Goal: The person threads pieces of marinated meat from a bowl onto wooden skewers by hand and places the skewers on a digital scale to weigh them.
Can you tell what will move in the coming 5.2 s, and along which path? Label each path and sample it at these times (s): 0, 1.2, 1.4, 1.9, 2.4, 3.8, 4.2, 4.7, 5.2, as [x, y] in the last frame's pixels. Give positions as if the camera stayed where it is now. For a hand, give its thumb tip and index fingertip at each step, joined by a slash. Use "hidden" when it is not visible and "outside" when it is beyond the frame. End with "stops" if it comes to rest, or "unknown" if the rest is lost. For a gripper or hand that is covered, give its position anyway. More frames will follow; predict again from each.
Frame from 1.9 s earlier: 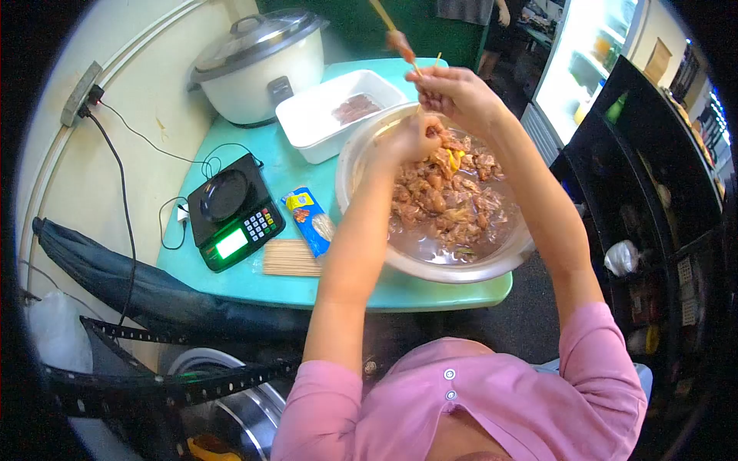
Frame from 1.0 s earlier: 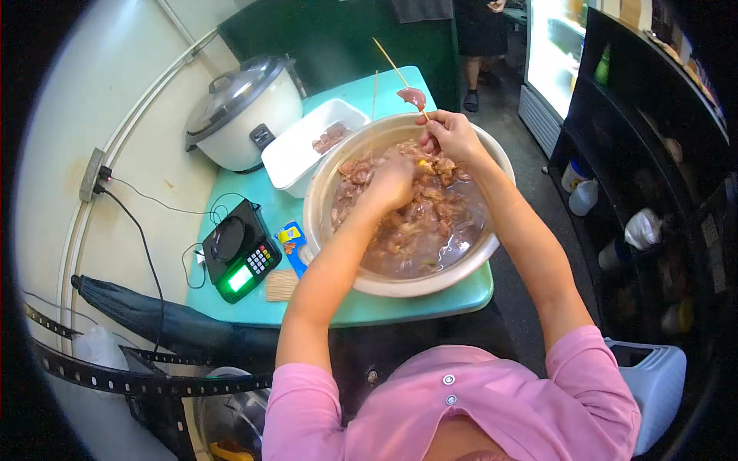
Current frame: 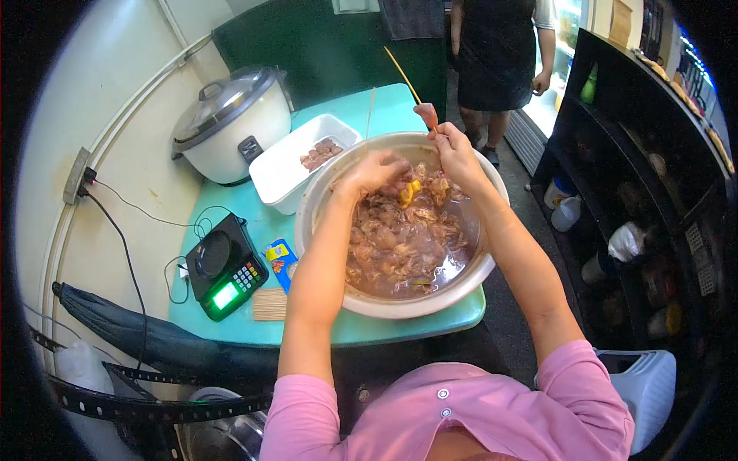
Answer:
wooden skewer with meat: [424, 111] [423, 119] [422, 118] [411, 129] [400, 141] [386, 165] [389, 163] [387, 163] [407, 189]
left hand: [407, 161]/[406, 166] [387, 214]/[395, 200] [387, 238]/[387, 224] [380, 194]/[383, 192] [352, 167]/[355, 162] [343, 163]/[346, 157] [344, 163]/[344, 158] [340, 162]/[338, 158] [335, 160]/[339, 160]
right hand: [435, 132]/[430, 135] [435, 133]/[431, 138] [433, 132]/[430, 139] [425, 141]/[423, 147] [419, 153]/[418, 156] [408, 173]/[407, 177] [411, 170]/[411, 172] [408, 168]/[409, 172] [431, 198]/[432, 199]

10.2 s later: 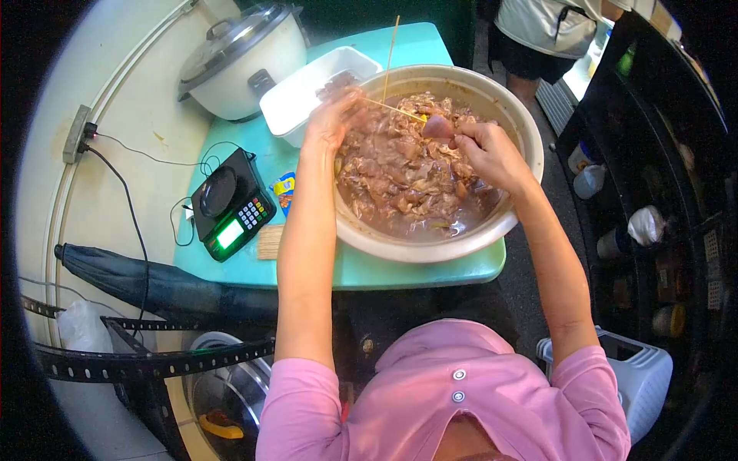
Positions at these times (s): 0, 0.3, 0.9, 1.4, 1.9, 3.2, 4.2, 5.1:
wooden skewer with meat: [436, 126] [436, 127] [433, 123] [434, 121] [432, 125] [426, 114] [427, 108] [423, 109]
pale marinated meat piece: [356, 113] [357, 113] [359, 109] [360, 106] [361, 110] [414, 101] [413, 95] [406, 96]
left hand: [352, 89]/[354, 85] [350, 88]/[353, 84] [360, 90]/[365, 84] [351, 80]/[360, 76] [358, 85]/[365, 85] [408, 90]/[417, 89] [409, 86]/[422, 84] [423, 99]/[421, 83]
right hand: [461, 138]/[459, 141] [461, 137]/[457, 139] [460, 137]/[451, 135] [458, 134]/[450, 132] [458, 136]/[450, 135] [451, 129]/[442, 124] stops

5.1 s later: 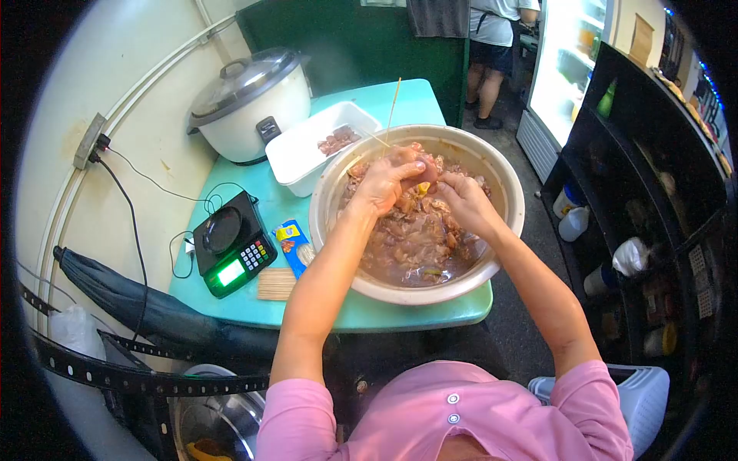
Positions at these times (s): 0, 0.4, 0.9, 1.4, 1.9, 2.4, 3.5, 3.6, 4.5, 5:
wooden skewer with meat: [420, 168] [422, 167] [426, 164] [432, 159] [435, 159] [437, 158] [434, 161] stops
pale marinated meat piece: [406, 157] [408, 154] [411, 154] [421, 146] [422, 146] [424, 146] [422, 151] stops
left hand: [420, 160]/[419, 145] [406, 141]/[415, 140] [394, 145]/[410, 145] [391, 186]/[389, 177] [367, 186]/[364, 181] [389, 177]/[385, 172] [376, 175]/[380, 170] [372, 185]/[370, 181] [366, 172]/[371, 159] [356, 171]/[365, 166]
right hand: [441, 182]/[433, 184] [443, 182]/[432, 181] [443, 182]/[432, 186] [451, 174]/[442, 182] [453, 174]/[447, 179] [457, 174]/[449, 179] [454, 177]/[448, 181] stops

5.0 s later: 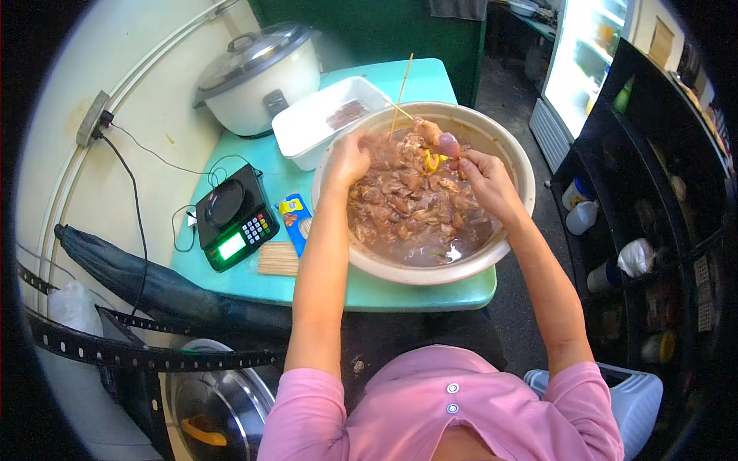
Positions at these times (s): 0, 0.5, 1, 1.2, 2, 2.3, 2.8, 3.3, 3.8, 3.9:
wooden skewer with meat: [442, 141] [439, 144] [430, 159] [430, 158] [431, 158] [430, 157] [429, 153] stops
pale marinated meat piece: [429, 131] [425, 135] [415, 152] [415, 153] [417, 151] [416, 149] [414, 147] [416, 147] [418, 146] [418, 141]
brown marinated meat piece: [376, 148] [378, 148] [361, 144] [362, 144] [365, 141] [370, 142] [369, 140] [375, 142] [385, 145] [392, 145]
left hand: [363, 145]/[372, 140] [378, 134]/[375, 137] [355, 118]/[358, 118] [352, 118]/[355, 117] [357, 117]/[361, 116] [367, 118]/[368, 114] [361, 114]/[362, 110] [372, 120]/[370, 112] [384, 121]/[386, 117] [394, 123]/[397, 119]
right hand: [462, 158]/[456, 163] [463, 160]/[455, 163] [454, 171]/[450, 174] [454, 172]/[451, 173] [455, 173]/[452, 177] [453, 173]/[448, 177] [453, 170]/[448, 173] [454, 170]/[449, 172] stops

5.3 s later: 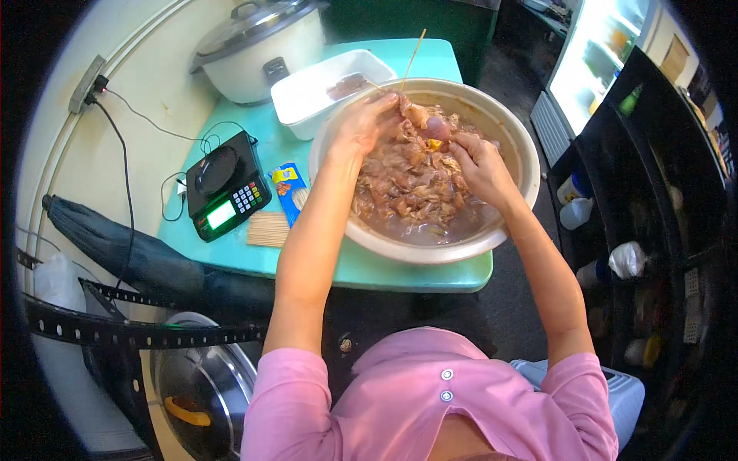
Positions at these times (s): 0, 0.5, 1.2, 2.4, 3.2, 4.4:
pale marinated meat piece: [416, 114] [415, 122] [415, 121] [418, 115] [420, 115] [432, 106]
brown marinated meat piece: [389, 118] [373, 114] [374, 110] [391, 109] [400, 109] [412, 93]
left hand: [393, 93]/[396, 89] [369, 89]/[371, 85] [364, 82]/[368, 82] [383, 84]/[394, 86] [402, 97]/[406, 92] [372, 118]/[377, 114]

